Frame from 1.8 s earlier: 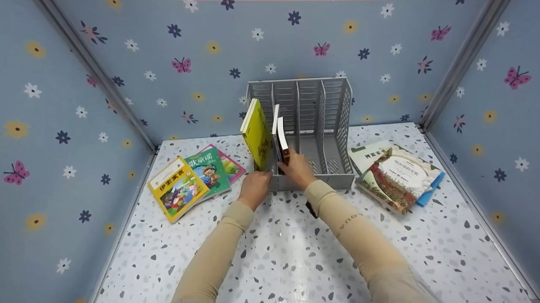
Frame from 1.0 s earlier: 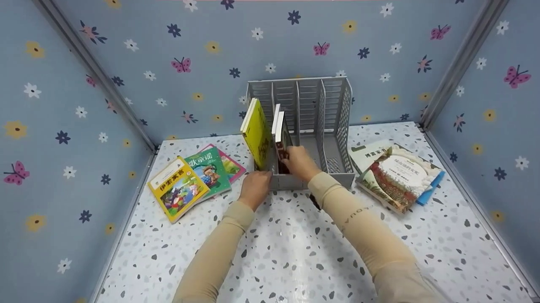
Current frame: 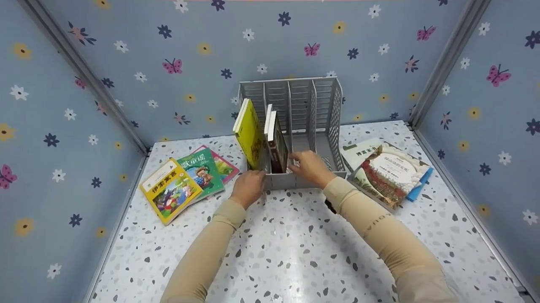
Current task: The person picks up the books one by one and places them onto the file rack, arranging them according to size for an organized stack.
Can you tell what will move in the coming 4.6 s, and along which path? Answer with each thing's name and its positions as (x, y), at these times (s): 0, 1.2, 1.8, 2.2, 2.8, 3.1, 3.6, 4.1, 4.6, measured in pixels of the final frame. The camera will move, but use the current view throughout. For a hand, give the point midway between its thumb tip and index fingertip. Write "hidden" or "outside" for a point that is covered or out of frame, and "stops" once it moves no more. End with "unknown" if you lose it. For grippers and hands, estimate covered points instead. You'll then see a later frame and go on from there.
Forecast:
left hand: (259, 173) (190, 171) (164, 185) (160, 193) (162, 197) (164, 196) (164, 197) (162, 199) (161, 194)
right hand: (283, 158) (291, 172) stops

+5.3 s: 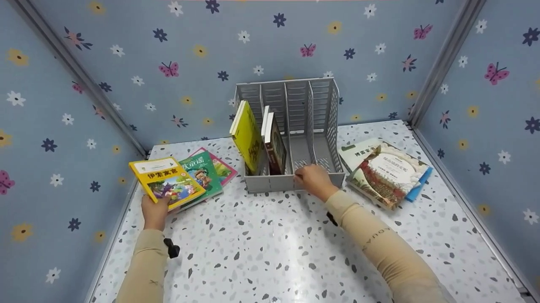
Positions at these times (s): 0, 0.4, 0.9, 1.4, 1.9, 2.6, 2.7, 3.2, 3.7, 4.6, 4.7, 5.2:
orange-yellow picture book: (167, 183) (167, 174) (172, 165) (183, 159) (197, 153) (224, 144) (229, 143) (249, 148) (263, 153) (276, 151) (278, 148) (291, 135)
left hand: (156, 188) (158, 181) (164, 175) (173, 174) (184, 173) (200, 168) (202, 169) (219, 171) (235, 173) (247, 170) (248, 166) (246, 164)
right hand: (289, 174) (289, 171) (289, 161) (286, 160) (282, 156) (270, 158) (268, 158) (257, 164) (257, 162) (276, 152) (277, 150) (290, 143)

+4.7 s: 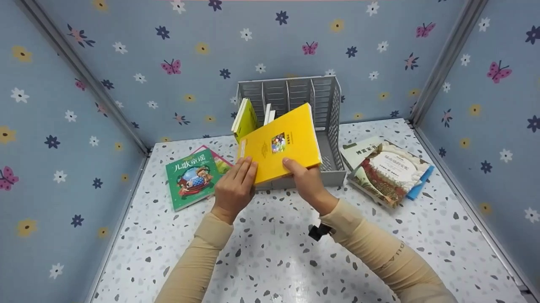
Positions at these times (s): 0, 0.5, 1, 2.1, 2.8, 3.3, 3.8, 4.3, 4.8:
orange-yellow picture book: (280, 146) (293, 132) (309, 122) (310, 118) (303, 117) (301, 118) (298, 121) (296, 126) (294, 128)
left hand: (250, 163) (248, 161) (250, 166) (258, 175) stops
right hand: (279, 148) (292, 141) (302, 134) (303, 126) (297, 121) (296, 122) (292, 124) (289, 131) (286, 136)

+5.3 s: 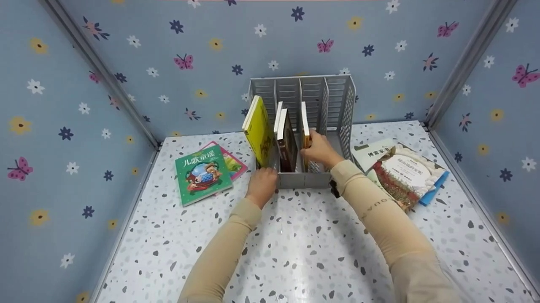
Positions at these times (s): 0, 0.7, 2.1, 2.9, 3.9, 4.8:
left hand: (267, 172) (268, 172) (209, 168) (188, 183) stops
right hand: (298, 136) (299, 138) (307, 136) (308, 145) (307, 160) (307, 165)

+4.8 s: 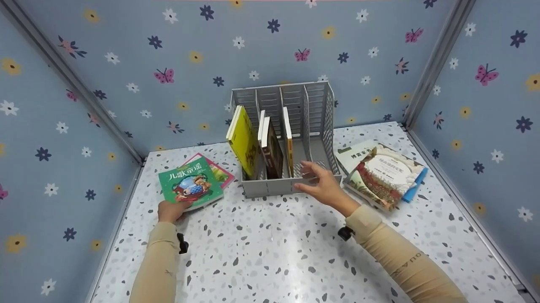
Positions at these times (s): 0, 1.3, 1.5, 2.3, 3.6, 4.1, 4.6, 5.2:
green picture book: (191, 183) (189, 177) (189, 173) (188, 162) (239, 150) (261, 156) (266, 156) (271, 154)
left hand: (176, 199) (169, 190) (171, 188) (172, 183) (210, 181) (225, 184) (232, 183) (239, 184)
right hand: (292, 170) (277, 174) (275, 172) (267, 166) (262, 155) (262, 154) (264, 153) (272, 151)

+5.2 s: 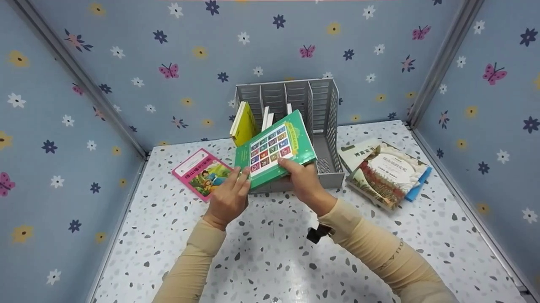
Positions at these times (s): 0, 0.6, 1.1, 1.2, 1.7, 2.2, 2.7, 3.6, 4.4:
green picture book: (274, 151) (281, 145) (285, 136) (289, 133) (305, 124) (316, 114) (321, 109) (320, 109) (315, 115)
left hand: (242, 179) (250, 177) (250, 175) (248, 174) (228, 170) (211, 167) (200, 168) (186, 168) (189, 179)
right hand: (276, 147) (283, 146) (289, 141) (291, 138) (306, 127) (317, 117) (321, 112) (317, 111) (311, 115)

